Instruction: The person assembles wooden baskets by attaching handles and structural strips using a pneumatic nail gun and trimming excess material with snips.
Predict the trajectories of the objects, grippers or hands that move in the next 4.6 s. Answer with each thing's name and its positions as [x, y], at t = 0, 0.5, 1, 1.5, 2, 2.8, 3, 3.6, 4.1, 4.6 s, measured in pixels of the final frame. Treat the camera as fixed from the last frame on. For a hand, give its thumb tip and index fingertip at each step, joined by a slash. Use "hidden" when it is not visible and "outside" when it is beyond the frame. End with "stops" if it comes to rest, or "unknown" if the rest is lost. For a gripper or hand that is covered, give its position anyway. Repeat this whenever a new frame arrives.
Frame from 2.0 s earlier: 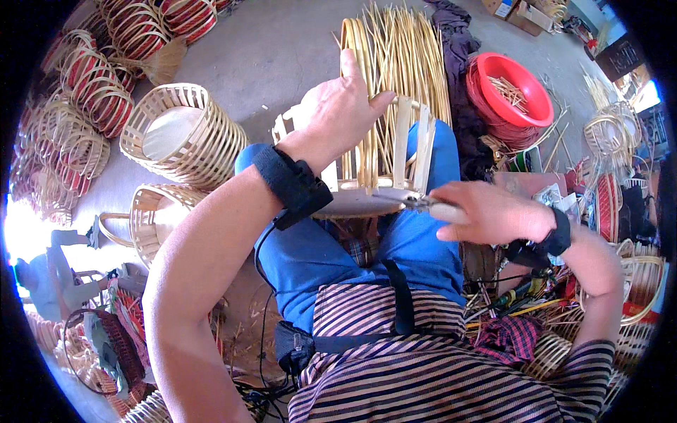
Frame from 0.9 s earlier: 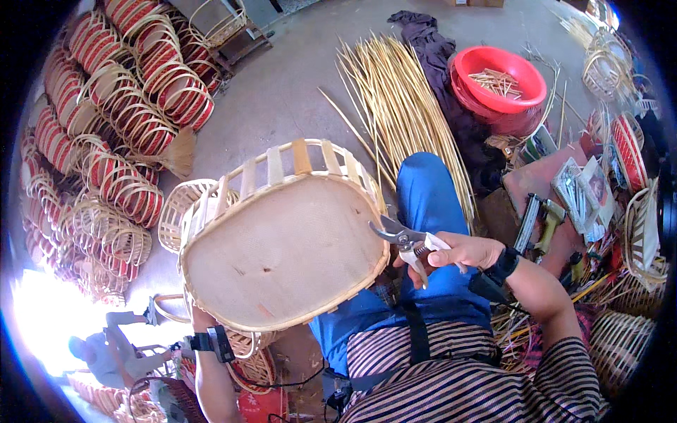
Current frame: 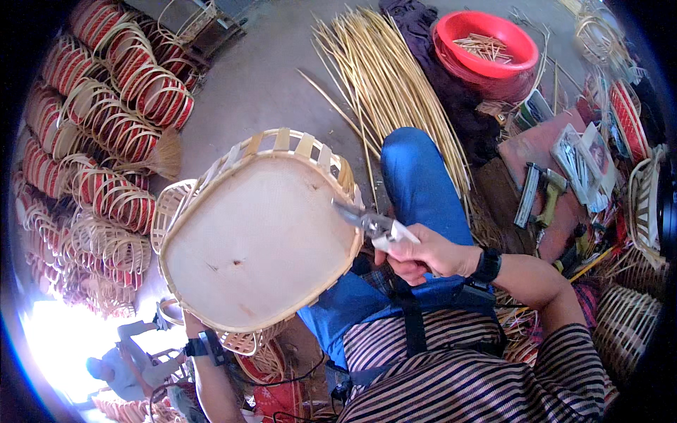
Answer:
wooden basket with handle: [259, 233] [277, 147] [233, 140] [238, 138] stops
white-handled snips: [381, 227] [563, 208] [558, 223] stops
long bamboo strip: hidden hidden hidden hidden hidden hidden hidden [426, 164] [469, 161] [315, 146]
left hand: [166, 275]/[169, 260] [252, 159]/[241, 152] [242, 169]/[214, 159] [248, 264]/[251, 259] [242, 262]/[250, 264] [237, 265]/[245, 267] [236, 265]/[244, 267] [245, 246]/[253, 250] [268, 220]/[270, 216] [252, 175]/[234, 144]
right hand: [407, 239]/[393, 255] [555, 203]/[561, 200] [480, 203]/[482, 188] [428, 200]/[424, 192] [431, 193]/[435, 188] [452, 193]/[455, 190] [450, 203]/[456, 202] [453, 204]/[454, 208] [533, 263]/[532, 255] [461, 141]/[465, 134]

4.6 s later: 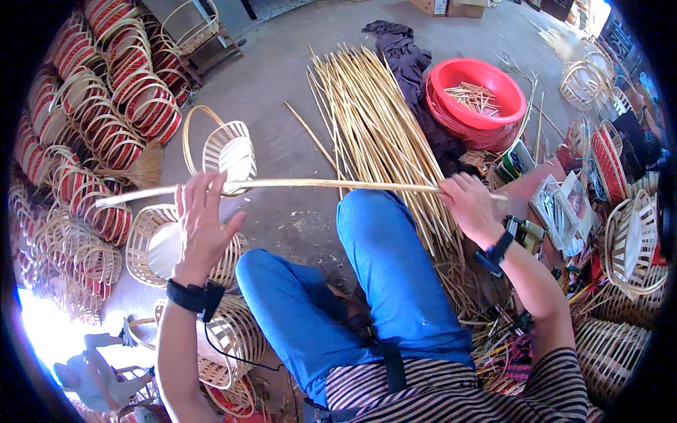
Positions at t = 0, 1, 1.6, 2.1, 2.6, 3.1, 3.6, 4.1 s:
long bamboo strip: [307, 184] [294, 200] [322, 217] [286, 161] [303, 164] [315, 170] [312, 115] [306, 125]
left hand: [240, 204]/[226, 169] [253, 230]/[245, 238] [222, 257]/[213, 260] [224, 236]/[218, 251] [203, 234]/[199, 246] [168, 262]/[166, 273] [183, 284]/[184, 303] [157, 281]/[157, 282]
right hand: [446, 190]/[451, 184] [439, 170]/[446, 164] [510, 157]/[512, 142] [468, 161]/[480, 169] [458, 187]/[468, 192] [526, 200]/[528, 200] [502, 194]/[502, 199] [497, 190]/[502, 197]

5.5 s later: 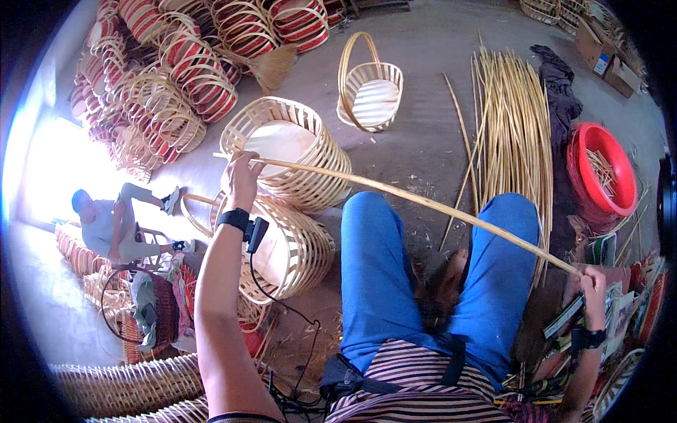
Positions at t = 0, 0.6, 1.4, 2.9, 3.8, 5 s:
long bamboo strip: [413, 198] [443, 150] [477, 122] [410, 99] [629, 217] [629, 217]
slatted basket without handle: [272, 140] [272, 146] [388, 124] [436, 219] [388, 257] [367, 277]
left hand: [269, 156]/[263, 148] [322, 157]/[306, 143] [373, 103]/[366, 97] [448, 189]/[442, 176] [352, 248]/[351, 239] [291, 321]/[293, 313]
right hand: [587, 265]/[591, 270] [579, 278]/[581, 285] [519, 252]/[515, 234] [441, 277]/[427, 268] [575, 242]/[572, 243] [513, 266]/[516, 265]

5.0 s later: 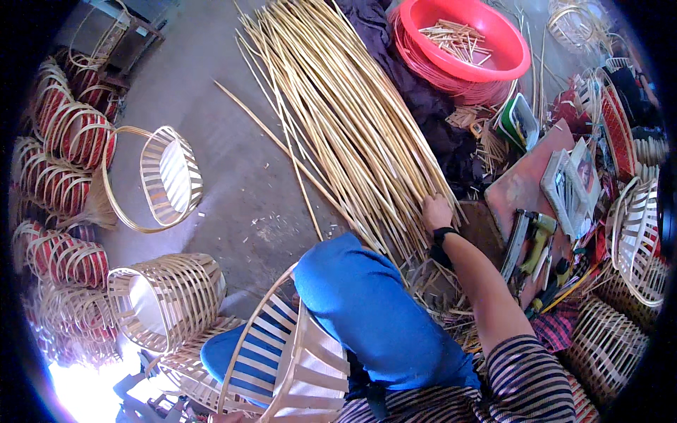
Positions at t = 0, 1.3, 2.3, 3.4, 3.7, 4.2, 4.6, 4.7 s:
slatted basket without handle: [288, 360] [298, 327] [298, 327] [284, 274] [264, 285] [298, 290] [303, 287] [311, 287]
long bamboo strip: hidden [255, 247] [220, 247] [150, 256] [73, 285] [185, 259] [193, 256] [203, 249]
yellow pneumatic nail gun: [559, 274] [559, 274] [559, 274] [559, 274] [559, 274] [555, 236] [569, 237] [545, 254]
left hand: outside [207, 290]/[214, 292] [212, 303]/[192, 271] [258, 289]/[185, 253] [268, 335]/[207, 280] [301, 310]/[255, 255] [312, 301]/[249, 255] [320, 295]/[249, 248]
right hand: [433, 198]/[436, 194] [404, 165]/[421, 161] [397, 305]/[389, 299] [310, 320]/[309, 322] [446, 260]/[446, 258] [544, 226]/[547, 229] [562, 228]/[559, 229] [543, 249]/[540, 248]

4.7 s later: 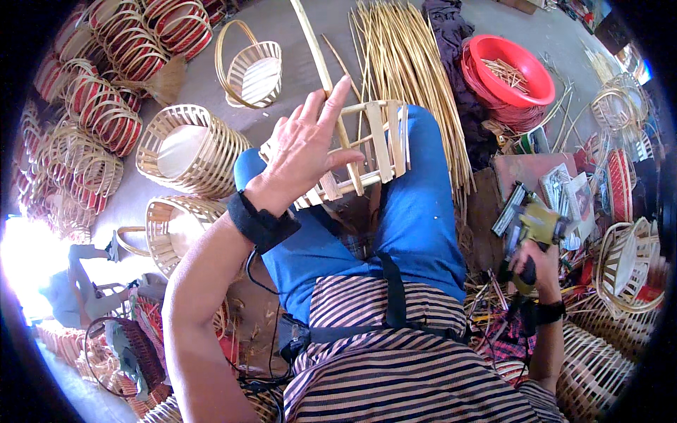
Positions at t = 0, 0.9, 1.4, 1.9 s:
slatted basket without handle: [354, 150] [357, 151] [358, 151] [355, 170]
long bamboo strip: [319, 61] [324, 63] [327, 64] [343, 61]
yellow pneumatic nail gun: [537, 231] [425, 215] [437, 204] [424, 160]
right hand: [536, 232]/[534, 235] [433, 239]/[423, 198] [435, 229]/[431, 207] [436, 186]/[431, 156]

